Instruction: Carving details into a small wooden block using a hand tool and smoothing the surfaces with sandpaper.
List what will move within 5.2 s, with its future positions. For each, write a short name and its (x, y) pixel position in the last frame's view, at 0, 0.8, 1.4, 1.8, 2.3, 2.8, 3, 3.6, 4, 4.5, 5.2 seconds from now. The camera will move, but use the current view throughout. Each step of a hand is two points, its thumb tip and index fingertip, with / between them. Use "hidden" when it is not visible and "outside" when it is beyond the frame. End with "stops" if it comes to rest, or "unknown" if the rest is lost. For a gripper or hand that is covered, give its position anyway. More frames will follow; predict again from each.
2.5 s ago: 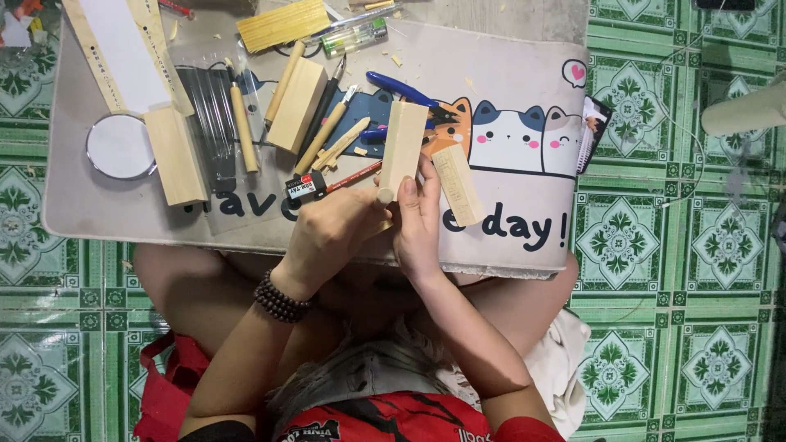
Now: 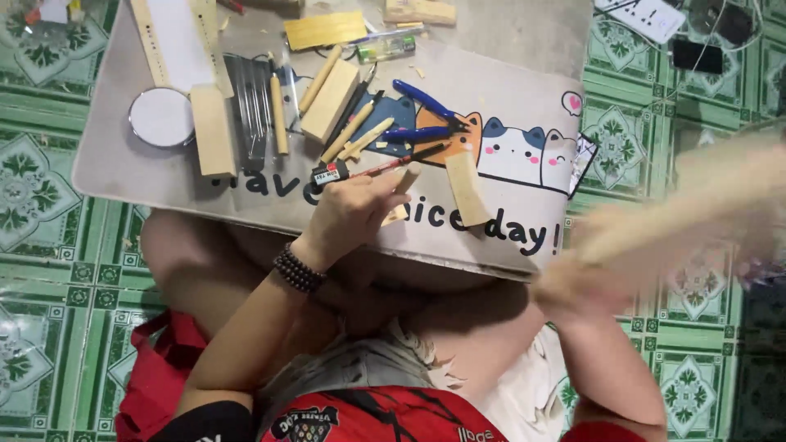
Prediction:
long plain wooden block: (682, 206) (467, 182) (452, 172) (446, 177) (444, 180) (448, 178) (448, 179) (443, 178) (445, 176) (441, 174) (438, 174)
wooden-handled carving chisel: (403, 185) (402, 185) (400, 185) (416, 179) (423, 166) (427, 156) (427, 149) (416, 162) (353, 169) (361, 192) (377, 195)
small carved wooden block: (393, 215) (393, 215) (393, 215) (393, 215) (393, 215) (385, 228) (369, 240) (366, 233) stops
left hand: (403, 195)/(400, 181) (405, 197)/(402, 179) (409, 196)/(402, 181) (417, 191)/(404, 188) (414, 187)/(402, 185) (417, 184)/(398, 182) (417, 177)/(400, 178) (420, 170)/(398, 185) (382, 183)/(379, 178) (385, 200)/(379, 200) (388, 199)/(381, 201)
right hand: (575, 222)/(556, 224) (480, 228)/(490, 169) (461, 206)/(479, 174) (452, 208)/(467, 174) (451, 211)/(464, 175) (454, 211)/(466, 178) (454, 212)/(469, 178) (445, 212)/(466, 174) (448, 208)/(463, 174) (446, 208)/(457, 172) (442, 208)/(454, 172)

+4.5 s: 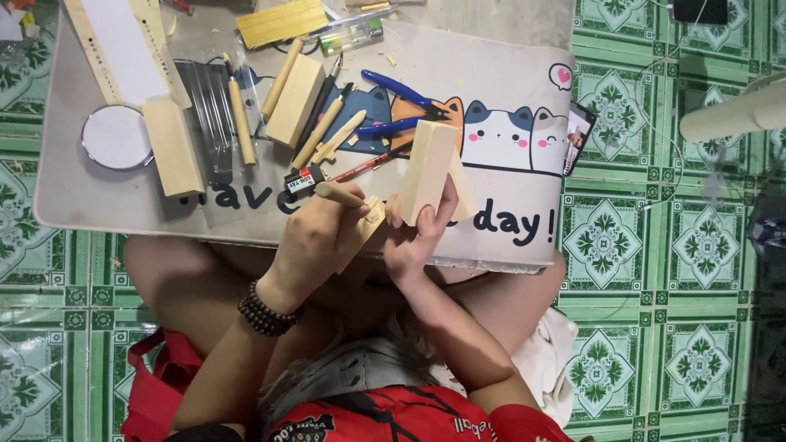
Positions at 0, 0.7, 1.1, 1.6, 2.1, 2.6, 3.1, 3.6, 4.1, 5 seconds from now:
long plain wooden block: (427, 172) (424, 172) (423, 172) (422, 174) (413, 170) (576, 190) (504, 192) (394, 208) (401, 205) (393, 204)
wooden-handled carving chisel: (343, 198) (360, 199) (355, 200) (356, 198) (363, 203) (364, 200) (369, 199) hidden hidden (359, 207)
right hand: (434, 208)/(445, 168) (430, 208)/(441, 168) (426, 208)/(440, 167) (425, 209)/(437, 168) (421, 202)/(433, 162) (486, 248)/(504, 226) (463, 247)/(484, 193) (441, 247)/(439, 202) (430, 250)/(397, 192) (430, 250)/(387, 178)

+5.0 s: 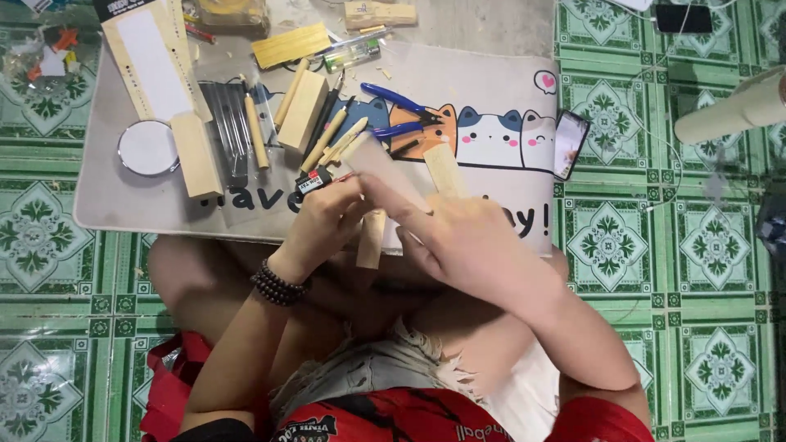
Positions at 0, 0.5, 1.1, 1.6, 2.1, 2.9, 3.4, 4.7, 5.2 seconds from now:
long plain wooden block: (391, 187) (423, 197) (428, 204) (426, 208) (423, 207) (441, 191) (418, 187) (401, 175) (430, 167)
wooden-handled carving chisel: (365, 203) (366, 198) (360, 136) (350, 203) (348, 207) (366, 208) (375, 197) (368, 197) (364, 190)
left hand: (371, 208)/(369, 199) (378, 200)/(370, 202) (366, 167)/(362, 182) (374, 210)/(369, 212) (374, 210)/(369, 211) (378, 208)/(374, 211) (377, 209)/(379, 201) (377, 210)/(379, 203) (379, 202)/(373, 204)
right hand: (428, 231)/(382, 160) (407, 227)/(449, 184) (417, 235)/(452, 191) (418, 238)/(449, 193) (418, 239)/(447, 194) (446, 237)/(470, 173) (438, 243)/(442, 178) (426, 222)/(414, 174) (447, 229)/(441, 162)

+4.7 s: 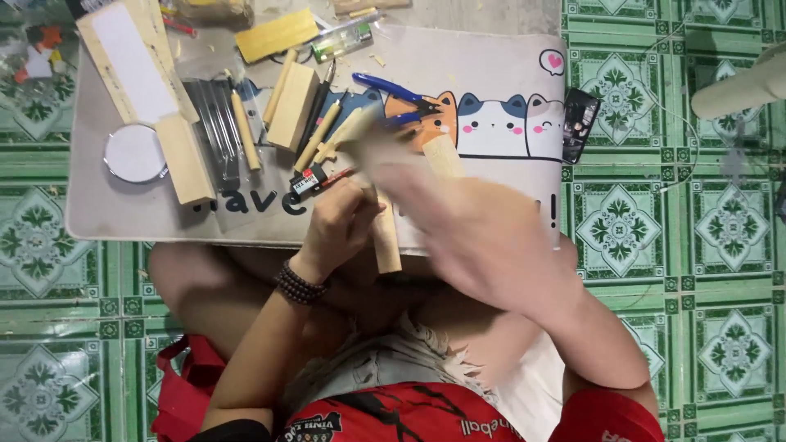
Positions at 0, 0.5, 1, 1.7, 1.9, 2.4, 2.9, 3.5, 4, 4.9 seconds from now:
long plain wooden block: (395, 172) (425, 164) (436, 223) (434, 225) (434, 226) (428, 222) (430, 225) (424, 226) (422, 225) (529, 224)
wooden-handled carving chisel: (366, 192) (361, 184) (374, 173) (374, 148) (346, 113) (320, 177) (332, 213) (361, 207) (361, 208) (371, 205)
left hand: (376, 204)/(377, 197) (378, 196)/(371, 199) (384, 195)/(378, 192) (379, 174)/(374, 184) (359, 149)/(361, 164) (348, 201)/(354, 193) (363, 216)/(357, 208) (387, 215)/(370, 212) (385, 215)/(372, 204) (384, 211)/(373, 205)
right hand: (424, 220)/(408, 172) (445, 229)/(437, 159) (428, 257)/(456, 210) (426, 259)/(457, 214) (426, 259)/(456, 214) (419, 256)/(453, 212) (422, 259)/(453, 216) (417, 259)/(447, 214) (416, 261)/(446, 214) (479, 267)/(489, 208)

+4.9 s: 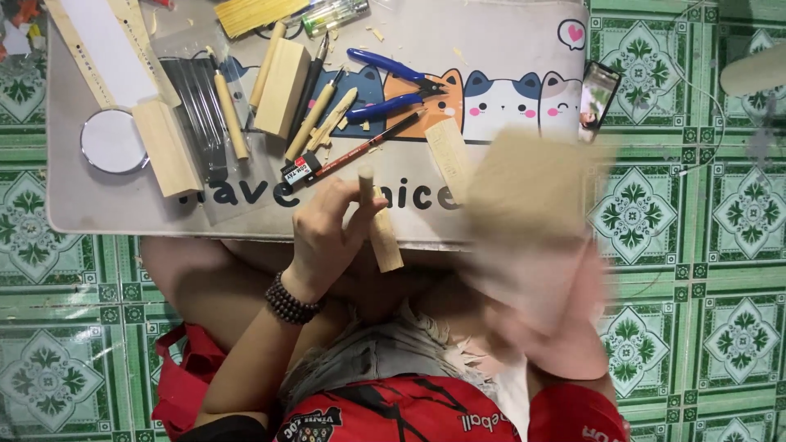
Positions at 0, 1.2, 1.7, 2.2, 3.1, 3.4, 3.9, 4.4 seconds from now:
long plain wooden block: (534, 227) (452, 213) (423, 171) (419, 169) (354, 198) (354, 186) (339, 197) (364, 197)
wooden-handled carving chisel: (366, 194) (342, 179) (303, 208) (317, 209) hidden hidden hidden hidden
small carved wooden block: (382, 232) (384, 237) (380, 214) (394, 205) (394, 205) hidden hidden hidden
left hand: (379, 201)/(367, 194) (379, 193)/(355, 196) (355, 201)/(347, 206) (361, 203)/(352, 212) (354, 210)/(345, 219) (359, 219)/(350, 217) (352, 220)/(346, 218) (352, 220)/(344, 219)
right hand: (477, 274)/(490, 207) (452, 257)/(484, 201) (422, 207)/(450, 159) (419, 208)/(444, 157) (385, 229)/(367, 196) (385, 242)/(355, 200) (398, 245)/(383, 231) (396, 243)/(353, 194)

